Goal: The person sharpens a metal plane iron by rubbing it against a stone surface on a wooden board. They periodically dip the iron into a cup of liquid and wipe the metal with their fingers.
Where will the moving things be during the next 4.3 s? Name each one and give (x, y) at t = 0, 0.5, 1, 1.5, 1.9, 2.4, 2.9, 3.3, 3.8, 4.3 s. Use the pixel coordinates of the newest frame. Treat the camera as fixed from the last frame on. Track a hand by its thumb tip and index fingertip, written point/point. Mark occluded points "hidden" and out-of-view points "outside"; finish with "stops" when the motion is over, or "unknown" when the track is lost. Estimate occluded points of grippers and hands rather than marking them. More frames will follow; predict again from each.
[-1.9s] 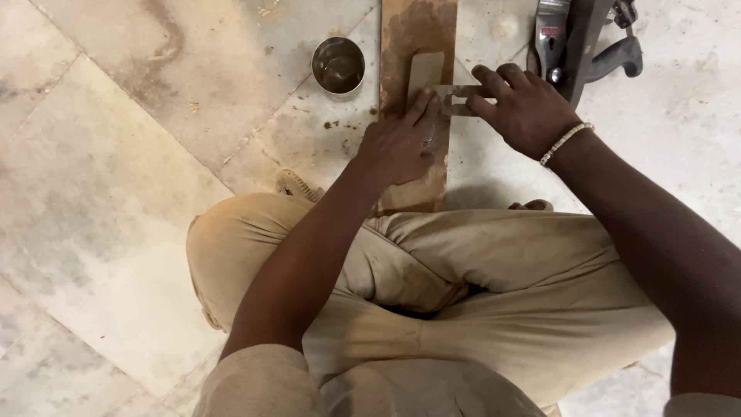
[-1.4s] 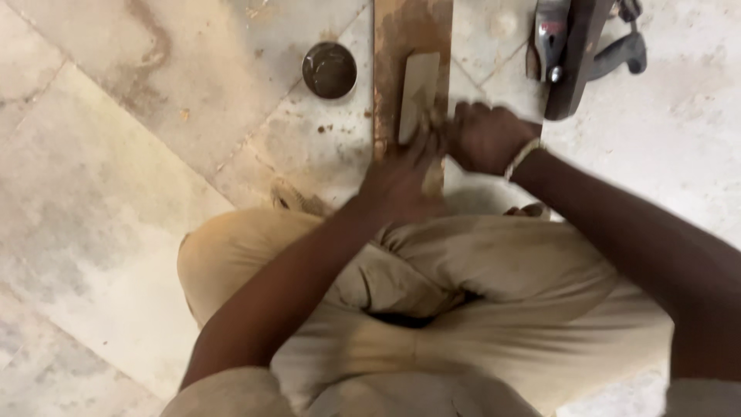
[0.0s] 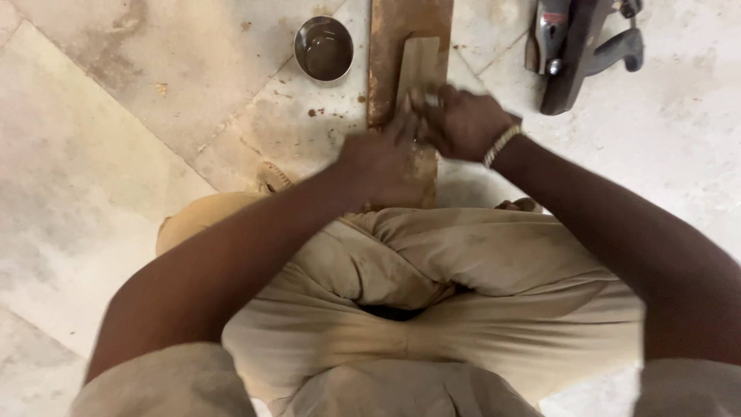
slotted metal plane iron: (465, 118) (477, 128) (481, 83) (480, 69) (485, 73) (476, 99) (486, 128) (480, 133) (481, 175) (477, 90)
left hand: (428, 175)/(412, 103) (428, 188)/(424, 112) (440, 168)/(442, 83) (437, 155)/(432, 79) (436, 160)/(430, 84) (424, 176)/(418, 88) (435, 195)/(426, 117) (425, 205)/(425, 122) (418, 236)/(432, 166) (419, 176)/(427, 93)
right hand: (426, 126)/(418, 87) (441, 130)/(430, 99) (454, 100)/(444, 68) (449, 96)/(441, 61) (449, 103)/(440, 70) (438, 112)/(433, 67) (449, 133)/(438, 93) (450, 133)/(434, 104) (467, 177)/(452, 169) (452, 105)/(448, 67)

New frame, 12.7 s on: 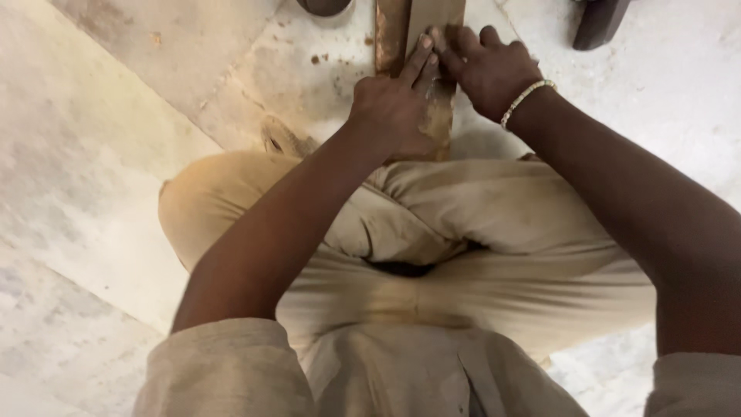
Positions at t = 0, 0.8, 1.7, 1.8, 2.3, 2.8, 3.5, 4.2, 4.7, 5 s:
slotted metal plane iron: (480, 56) hidden (500, 64) (517, 25) (512, 33) (509, 75) (531, 18) (516, 51) (521, 56) (537, 14)
left hand: (430, 144)/(430, 54) (434, 87)/(439, 5) (447, 141)/(462, 73) (459, 120)/(472, 51) (457, 128)/(468, 42) (440, 149)/(464, 68) (469, 123)/(479, 19) (447, 140)/(463, 53) (446, 144)/(470, 47) (471, 117)/(482, 10)
right hand: (475, 69)/(443, 32) (482, 24)/(465, 8) (461, 89)/(452, 33) (475, 59)/(467, 4) (478, 51)/(470, 13) (477, 89)/(460, 50) (500, 38)/outside (487, 75)/(468, 30) (497, 67)/(469, 30) (504, 30)/outside

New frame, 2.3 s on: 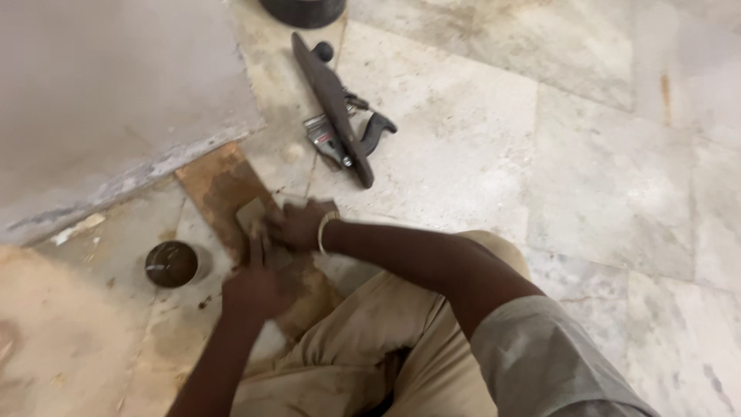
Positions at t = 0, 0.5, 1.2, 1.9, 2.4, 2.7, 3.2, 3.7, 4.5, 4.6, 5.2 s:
slotted metal plane iron: (294, 222) (311, 243) (295, 211) (301, 231) (306, 231) (293, 210) (296, 201) (292, 197) (296, 235) (297, 236) (289, 228)
left hand: (301, 296)/(270, 244) (301, 317)/(280, 259) (307, 287)/(264, 231) (302, 308)/(271, 252) (299, 312)/(270, 248) (301, 285)/(260, 228) (305, 278)/(269, 222) (298, 266)/(260, 208) (308, 287)/(279, 243) (310, 289)/(290, 261) (304, 297)/(270, 246)
right hand: (284, 243)/(263, 228) (299, 263)/(270, 250) (288, 230)/(255, 216) (297, 252)/(264, 240) (300, 244)/(265, 238) (285, 226)/(253, 217) (291, 221)/(261, 213) (284, 210)/(258, 201) (290, 253)/(268, 235) (293, 261)/(271, 242) (286, 264)/(268, 239)

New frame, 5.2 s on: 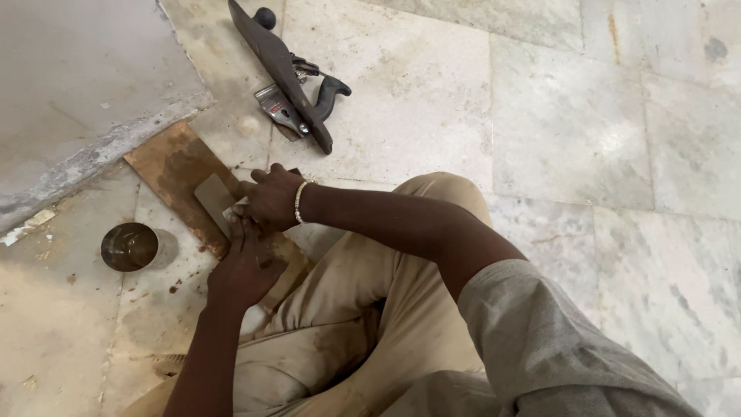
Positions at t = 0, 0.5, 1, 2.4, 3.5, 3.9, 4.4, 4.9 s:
slotted metal plane iron: (264, 197) (279, 194) (277, 187) (286, 225) (273, 194) (270, 200) (275, 198) (266, 183)
left hand: (285, 264)/(247, 217) (296, 257)/(262, 211) (281, 250)/(243, 202) (288, 295)/(248, 244) (273, 265)/(241, 218) (281, 269)/(237, 221) (283, 273)/(236, 222) (275, 245)/(224, 198)
right hand: (265, 234)/(244, 210) (277, 217)/(254, 206) (269, 210)/(261, 197) (270, 249)/(251, 235) (255, 221)/(242, 204) (260, 233)/(240, 216) (264, 232)/(244, 212) (247, 210)/(235, 192)

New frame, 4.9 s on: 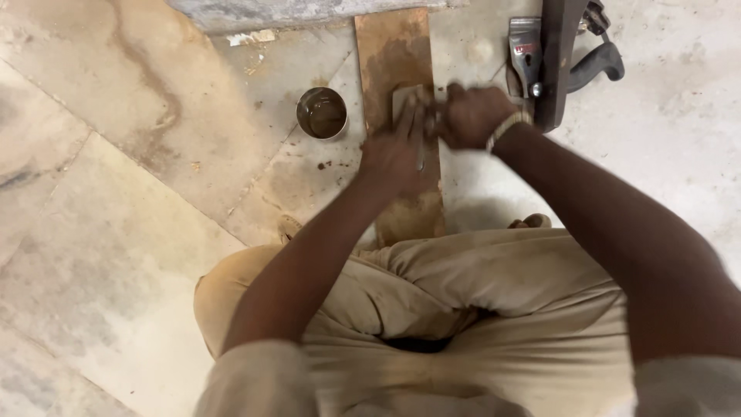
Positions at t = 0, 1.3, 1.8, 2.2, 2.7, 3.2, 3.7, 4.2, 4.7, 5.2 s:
slotted metal plane iron: (465, 112) (440, 211) (414, 215) (410, 214) (408, 218) (418, 206) (415, 206) (405, 213) (406, 219) (417, 203)
left hand: (432, 179)/(415, 103) (387, 169)/(400, 148) (397, 200)/(402, 157) (392, 207)/(396, 161) (385, 194)/(390, 174) (386, 187)/(387, 176) (368, 169)/(375, 148) (381, 199)/(385, 151) (381, 203)/(382, 150) (376, 162)/(385, 155)
right hand: (431, 130)/(428, 102) (442, 192)/(405, 192) (422, 200)/(394, 203) (421, 204)/(392, 203) (412, 206)/(392, 213) (430, 204)/(406, 199) (416, 201)/(381, 186) (414, 194)/(394, 201) (414, 198)/(393, 195) (414, 185)/(398, 190)

